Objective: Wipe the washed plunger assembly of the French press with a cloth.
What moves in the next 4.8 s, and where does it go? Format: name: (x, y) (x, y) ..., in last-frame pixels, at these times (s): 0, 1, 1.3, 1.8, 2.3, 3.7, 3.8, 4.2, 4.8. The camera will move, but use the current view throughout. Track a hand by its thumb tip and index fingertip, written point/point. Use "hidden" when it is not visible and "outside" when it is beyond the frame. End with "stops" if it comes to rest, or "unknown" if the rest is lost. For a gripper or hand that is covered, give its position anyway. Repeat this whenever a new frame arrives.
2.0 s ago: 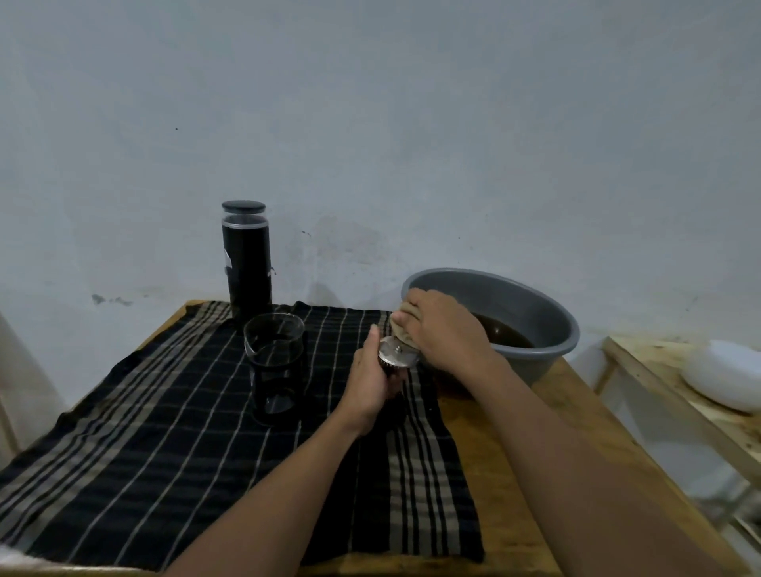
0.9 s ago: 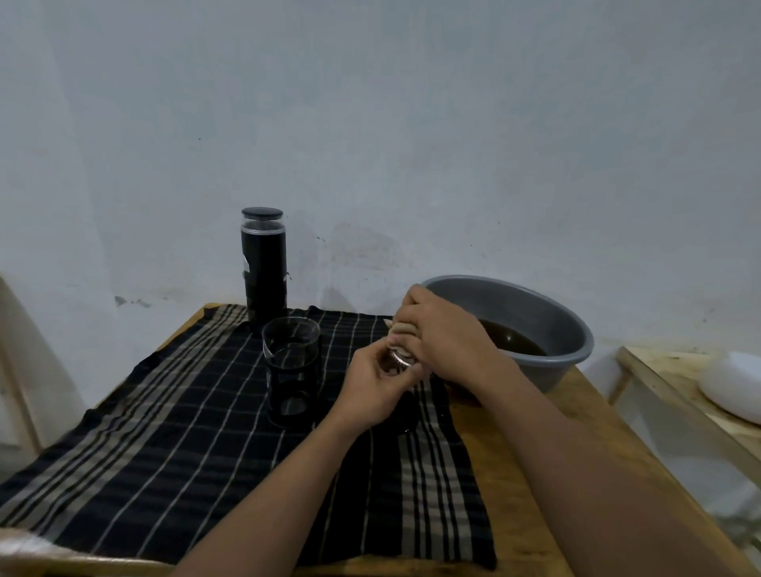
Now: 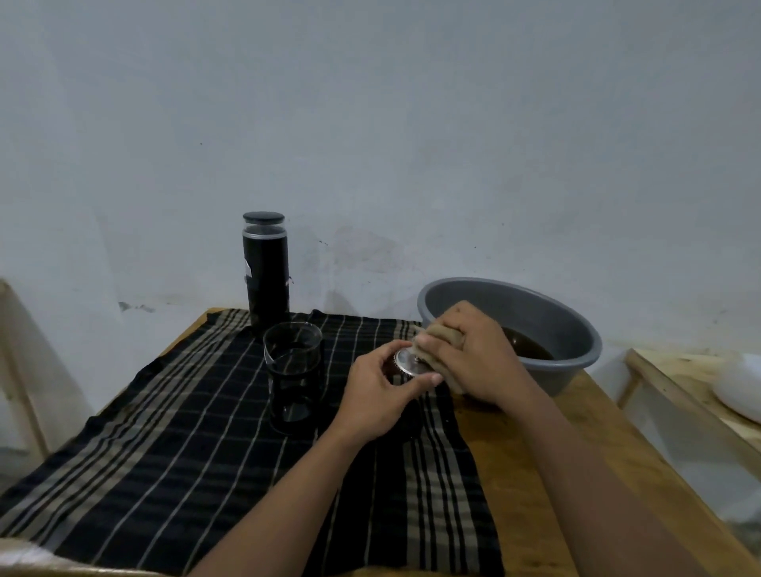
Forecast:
French press plunger with black lid: (409, 364) (426, 380) (404, 388) (408, 390) (404, 394) (409, 409) (413, 410) (402, 437) (431, 405)
beige wiping cloth: (440, 351) (428, 429) (421, 446) (416, 434) (411, 431) (442, 395) (445, 399) (438, 448) (406, 404)
left hand: (435, 376)/(423, 348) (405, 392)/(381, 399) (411, 442)/(403, 427) (411, 456)/(407, 395) (402, 455)/(403, 398) (406, 432)/(408, 352) (411, 422)/(410, 351) (420, 417)/(421, 360) (402, 407)/(378, 414)
right hand: (420, 336)/(423, 336) (413, 381)/(410, 400) (409, 414)/(407, 419) (407, 421)/(406, 416) (402, 423)/(403, 415) (441, 383)/(444, 341) (446, 384)/(450, 342) (422, 413)/(400, 383) (412, 413)/(411, 384)

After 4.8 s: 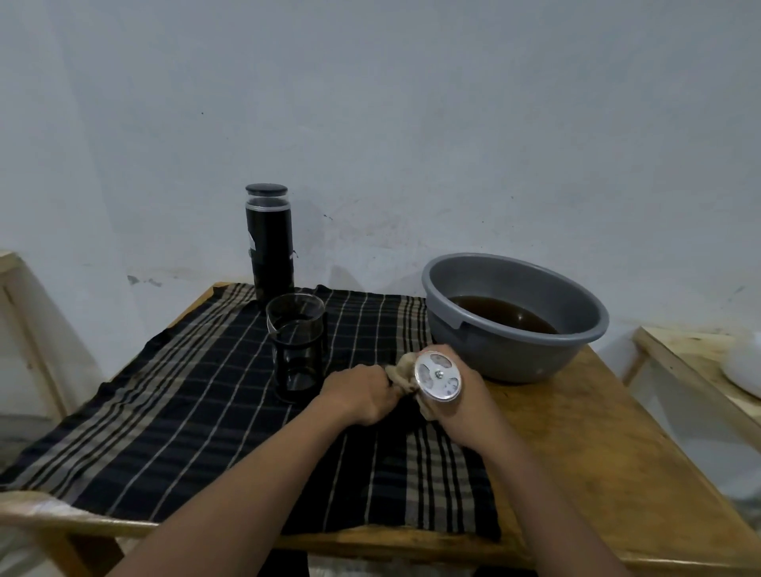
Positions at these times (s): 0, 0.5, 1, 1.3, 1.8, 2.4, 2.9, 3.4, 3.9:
French press plunger with black lid: (433, 378) (417, 370) (425, 365) (426, 365) (426, 351) (434, 360) (436, 358) (429, 357) (432, 352)
beige wiping cloth: (408, 376) (406, 386) (414, 384) (418, 383) (416, 371) (426, 380) (424, 391) (419, 370) (423, 380)
left hand: (404, 380)/(381, 387) (416, 422)/(382, 349) (407, 409)/(390, 341) (420, 410)/(392, 338) (402, 395)/(396, 353) (442, 423)/(402, 338) (428, 418)/(399, 324) (406, 411)/(395, 350) (418, 412)/(394, 334)
right hand: (414, 385)/(414, 357) (404, 393)/(396, 370) (403, 392)/(408, 372) (410, 385)/(412, 388) (405, 372)/(405, 372) (420, 387)/(419, 389) (417, 380)/(421, 381) (409, 384)/(411, 365) (423, 379)/(412, 369)

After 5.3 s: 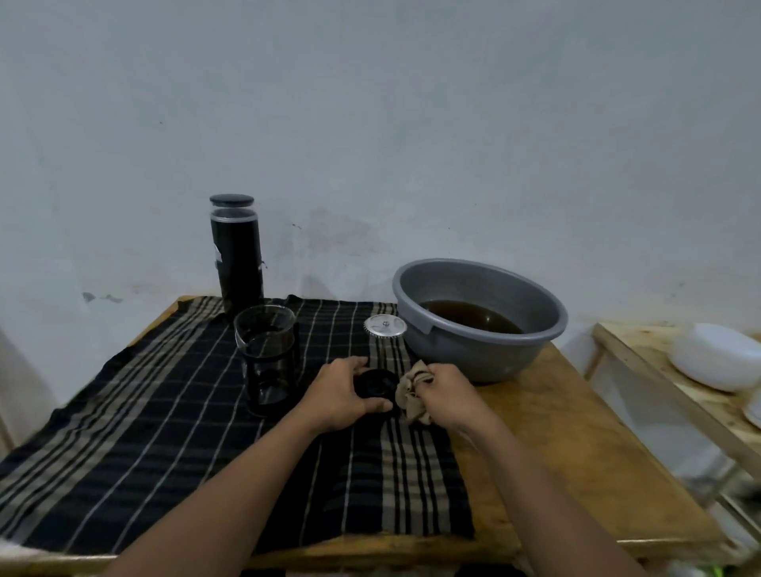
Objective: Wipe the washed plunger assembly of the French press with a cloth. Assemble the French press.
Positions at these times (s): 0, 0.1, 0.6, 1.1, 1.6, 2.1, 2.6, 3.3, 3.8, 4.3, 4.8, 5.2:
French press plunger with black lid: (379, 366) (381, 366) (389, 371) (392, 368) (389, 356) (361, 363) (366, 379) (368, 297) (248, 261) (268, 291) (264, 290) (259, 311)
beige wiping cloth: (414, 391) (414, 383) (417, 395) (435, 391) (436, 368) (397, 383) (385, 362) (392, 426) stops
left hand: (392, 410)/(363, 357) (397, 406)/(363, 355) (400, 420)/(378, 379) (402, 408)/(386, 364) (384, 323)/(390, 369) (354, 365)/(351, 355) (381, 413)/(366, 370) (392, 329)/(369, 300) (252, 285)/(236, 260) (258, 308)/(256, 283) (241, 290)/(251, 273) (232, 291)/(240, 289)
right hand: (417, 378)/(408, 388) (418, 371)/(412, 373) (415, 382)/(413, 384) (423, 378)/(421, 374) (430, 344)/(418, 339) (392, 362)/(386, 352) (389, 356)/(378, 350) (413, 289)/(404, 260) (273, 272)/(273, 262) (281, 299)/(277, 292) (276, 287)/(281, 279) (281, 307)/(276, 303)

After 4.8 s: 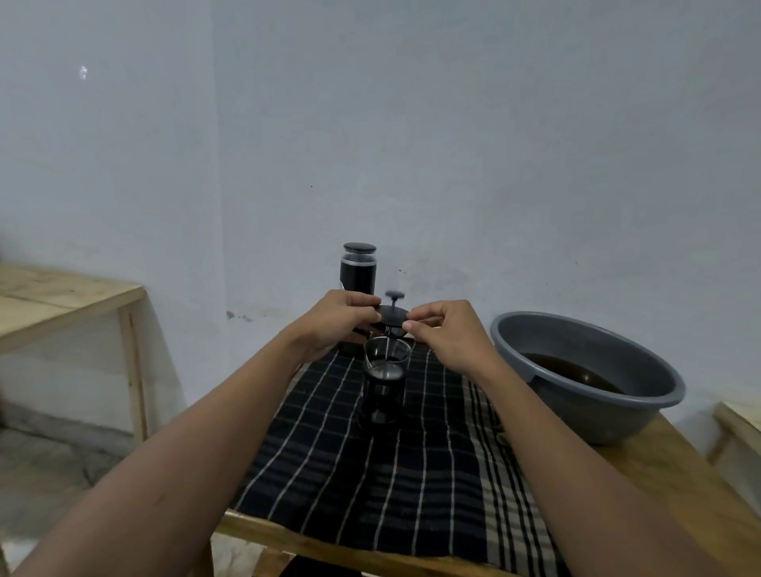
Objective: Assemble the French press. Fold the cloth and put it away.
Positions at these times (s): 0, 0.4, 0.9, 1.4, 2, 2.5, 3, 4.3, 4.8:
French press plunger with black lid: (391, 324) (385, 340) (394, 345) (429, 299) (424, 307) stops
beige wiping cloth: (538, 440) (538, 440) (538, 440) (538, 440) (538, 440) (538, 440) (570, 433) (591, 410) (546, 381)
glass French press beaker with black frame: (385, 384) (385, 384) (389, 381) (423, 326) (419, 331) (421, 340) stops
left hand: (374, 322)/(379, 308) (364, 322)/(373, 321) (381, 334)/(381, 353) (418, 292)/(414, 308) (414, 296)/(409, 314) (497, 353)/(487, 361) (524, 436)/(521, 438) (520, 296)/(508, 309) (463, 234)/(496, 295)
right hand: (404, 322)/(406, 316) (404, 339)/(400, 335) (400, 370)/(400, 353) (441, 322)/(440, 303) (433, 326)/(440, 303) (532, 353)/(522, 347) (543, 436)/(537, 435) (589, 327)/(566, 338) (560, 324)/(531, 340)

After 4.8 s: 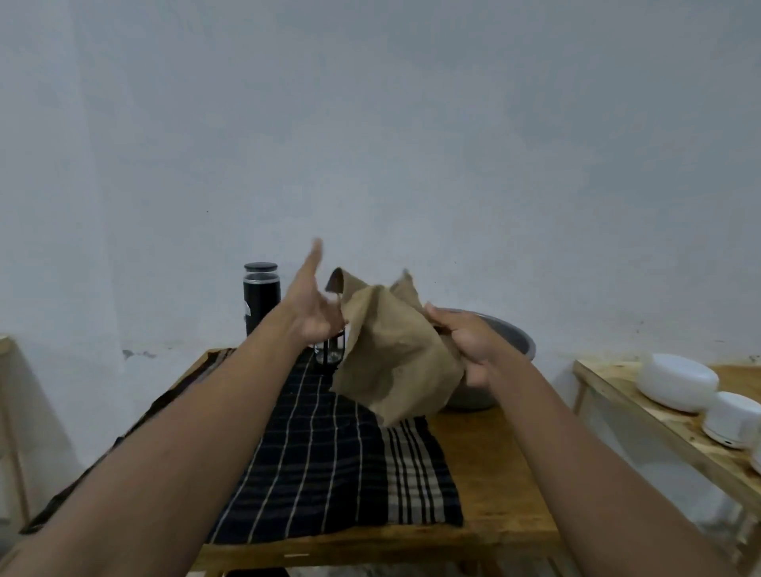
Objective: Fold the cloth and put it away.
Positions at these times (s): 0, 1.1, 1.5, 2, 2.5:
beige wiping cloth: (392, 349) (398, 371) (475, 413) (501, 465) (493, 455)
left hand: (336, 244)/(371, 293) (368, 331)/(357, 331) (430, 365)/(422, 367) (473, 423)/(443, 429) (495, 459)/(476, 426)
right hand: (421, 309)/(403, 325) (441, 344)/(444, 334) (537, 363)/(526, 371) (570, 426)/(583, 441) (501, 441)/(506, 422)

